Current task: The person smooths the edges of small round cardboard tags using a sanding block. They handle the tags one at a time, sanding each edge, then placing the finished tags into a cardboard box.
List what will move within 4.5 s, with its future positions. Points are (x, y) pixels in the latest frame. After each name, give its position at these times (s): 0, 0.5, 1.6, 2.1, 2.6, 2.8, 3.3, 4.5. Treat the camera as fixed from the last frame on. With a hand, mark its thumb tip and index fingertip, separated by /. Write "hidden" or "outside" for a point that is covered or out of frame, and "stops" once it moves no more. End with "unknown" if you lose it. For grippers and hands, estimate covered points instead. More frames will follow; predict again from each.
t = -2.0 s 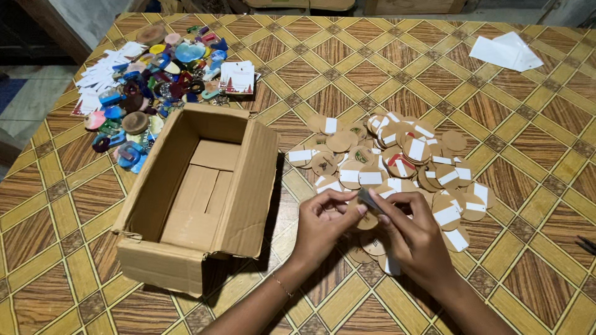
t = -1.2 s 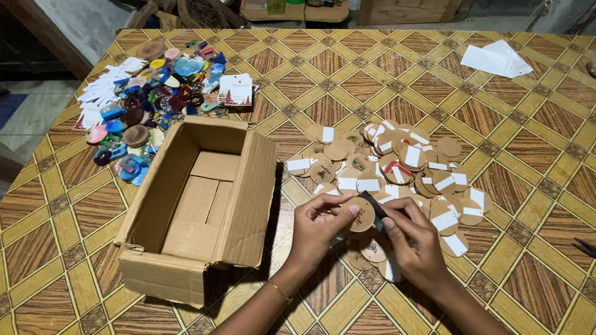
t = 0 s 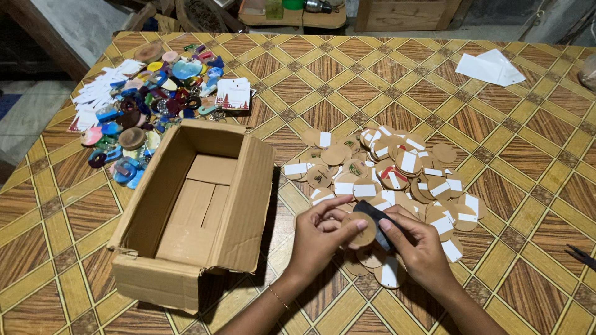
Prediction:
round brown cardboard tag with dark print: (359, 229) (357, 227) (354, 227) (347, 225) (344, 225) (339, 221) (342, 223) (347, 221)
dark gray folded sandpaper: (376, 223) (376, 222) (364, 217) (361, 218) (360, 219) (358, 229) (363, 221) (364, 235)
left hand: (363, 224)/(352, 198) (362, 224)/(352, 199) (351, 219)/(353, 208) (344, 212)/(345, 196) (343, 206)/(349, 200) (337, 202)/(344, 196) (342, 204)/(349, 197) (346, 206)/(355, 201)
right hand: (383, 224)/(368, 219) (384, 221)/(367, 219) (379, 232)/(363, 206) (374, 233)/(361, 207) (374, 237)/(362, 210) (361, 248)/(353, 221) (377, 239)/(361, 214) (371, 245)/(359, 227)

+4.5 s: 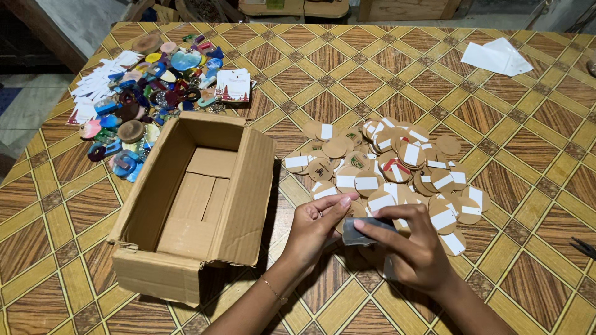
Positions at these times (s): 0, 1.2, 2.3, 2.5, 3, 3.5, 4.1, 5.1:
round brown cardboard tag with dark print: (349, 215) (352, 208) (347, 204) (349, 203) (348, 203) (349, 205) (357, 214) (355, 214)
dark gray folded sandpaper: (367, 230) (392, 197) (371, 216) (365, 225) (371, 217) (373, 217) (384, 212) (385, 204)
left hand: (348, 201)/(357, 195) (362, 216)/(359, 205) (349, 203)/(356, 214) (349, 204)/(352, 218) (348, 203)/(356, 211) (352, 205)/(359, 214) (359, 214)/(365, 222) (363, 217)/(357, 195)
right hand: (373, 240)/(361, 222) (403, 203)/(390, 191) (378, 232)/(369, 207) (367, 241)/(363, 218) (377, 235)/(367, 210) (387, 227)/(372, 210) (395, 220)/(383, 201) (390, 213)/(375, 222)

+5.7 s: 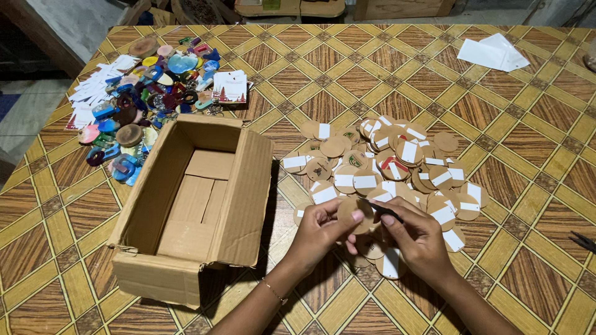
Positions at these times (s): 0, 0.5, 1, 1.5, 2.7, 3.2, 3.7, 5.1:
round brown cardboard tag with dark print: (356, 214) (368, 228) (365, 223) (364, 223) (348, 208) (351, 217) (358, 223) (347, 208)
dark gray folded sandpaper: (384, 211) (377, 208) (378, 207) (378, 206) (372, 206) (362, 206) (361, 206) (366, 243)
left hand: (361, 218)/(367, 216) (376, 230)/(380, 229) (372, 226)/(374, 228) (372, 225)/(376, 225) (356, 210)/(360, 209) (358, 214)/(360, 219) (366, 221)/(359, 229) (356, 209)/(357, 203)
right hand: (384, 219)/(370, 204) (386, 216)/(387, 238) (393, 215)/(388, 239) (394, 215)/(390, 240) (378, 227)/(372, 214) (375, 226)/(360, 195) (376, 225)/(361, 194) (387, 250)/(383, 246)

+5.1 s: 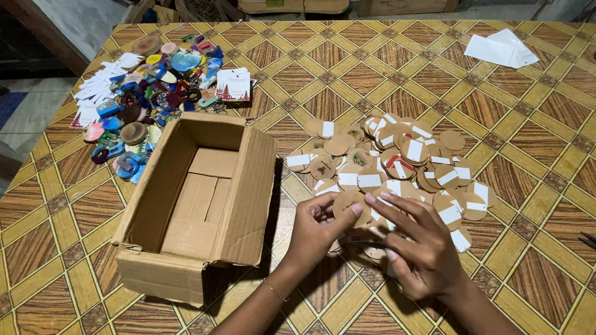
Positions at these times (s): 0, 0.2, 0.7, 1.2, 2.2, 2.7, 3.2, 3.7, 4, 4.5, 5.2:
round brown cardboard tag with dark print: (351, 208) (345, 201) (350, 208) (361, 218) (358, 213) (368, 218) (369, 223) (344, 214) (340, 212) (341, 214) (350, 217)
dark gray folded sandpaper: (371, 244) (365, 247) (413, 192) (381, 203) (377, 201) (385, 203) (388, 207) (363, 231) (359, 236) (366, 229) (411, 193)
left hand: (360, 209)/(361, 203) (350, 201)/(352, 193) (357, 207)/(349, 184) (364, 213)/(348, 209) (356, 207)/(348, 205) (364, 212)/(355, 208) (368, 214)/(369, 215) (350, 200)/(352, 219) (349, 197)/(364, 204) (350, 197)/(365, 206) (357, 205)/(369, 204)
right hand: (391, 252)/(387, 247) (386, 256)/(386, 252) (414, 209)/(400, 205) (382, 224)/(375, 216) (389, 216)/(372, 219) (388, 218)/(377, 199) (394, 218)/(378, 219) (376, 240)/(360, 218) (375, 243)/(355, 224) (371, 239)/(362, 215) (417, 203)/(401, 212)

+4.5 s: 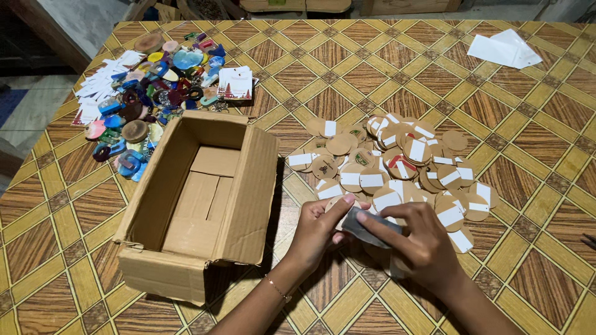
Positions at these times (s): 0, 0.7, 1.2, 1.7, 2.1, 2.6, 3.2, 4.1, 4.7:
round brown cardboard tag with dark print: (345, 213) (353, 216) (357, 221) (363, 219) (365, 217) (371, 224) (368, 223) (371, 229) (362, 220)
dark gray folded sandpaper: (370, 228) (414, 193) (405, 199) (385, 208) (386, 208) (388, 209) (391, 209) (382, 210) (385, 209)
left hand: (353, 197)/(368, 206) (360, 204)/(372, 203) (376, 230)/(369, 207) (379, 225)/(375, 221) (372, 217)/(360, 222) (378, 225)/(378, 224) (377, 223)/(376, 221) (379, 227)/(379, 228) (370, 218)/(369, 216)
right hand: (374, 238)/(366, 215) (420, 203)/(405, 212) (410, 207)/(393, 214) (388, 220)/(385, 233) (393, 214)/(382, 233) (398, 217)/(394, 238) (399, 217)/(396, 240) (391, 220)/(391, 244) (392, 220)/(386, 244)

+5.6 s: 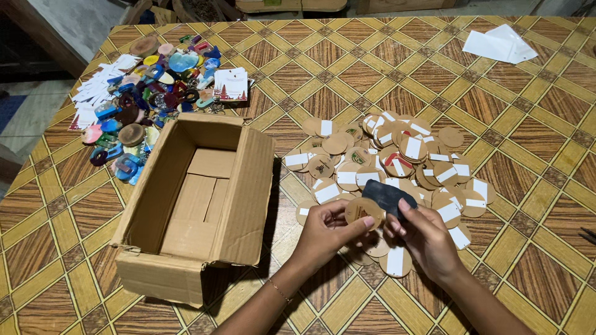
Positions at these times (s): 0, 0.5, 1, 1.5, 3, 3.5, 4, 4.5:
round brown cardboard tag with dark print: (363, 214) (365, 220) (362, 220) (361, 221) (361, 221) (353, 222) (355, 205) (349, 201)
dark gray folded sandpaper: (389, 198) (385, 205) (387, 205) (384, 205) (390, 196) (386, 202) (376, 205) (368, 212)
left hand: (372, 221)/(371, 211) (372, 219)/(377, 223) (368, 217)/(372, 218) (368, 215)/(359, 235) (373, 223)/(379, 213) (376, 222)/(370, 227) (362, 213)/(363, 223) (345, 194)/(361, 211)
right hand: (402, 204)/(401, 234) (396, 215)/(392, 236) (397, 214)/(390, 233) (397, 214)/(389, 235) (404, 203)/(400, 227) (400, 207)/(392, 235) (392, 225)/(378, 192) (377, 222)/(366, 199)

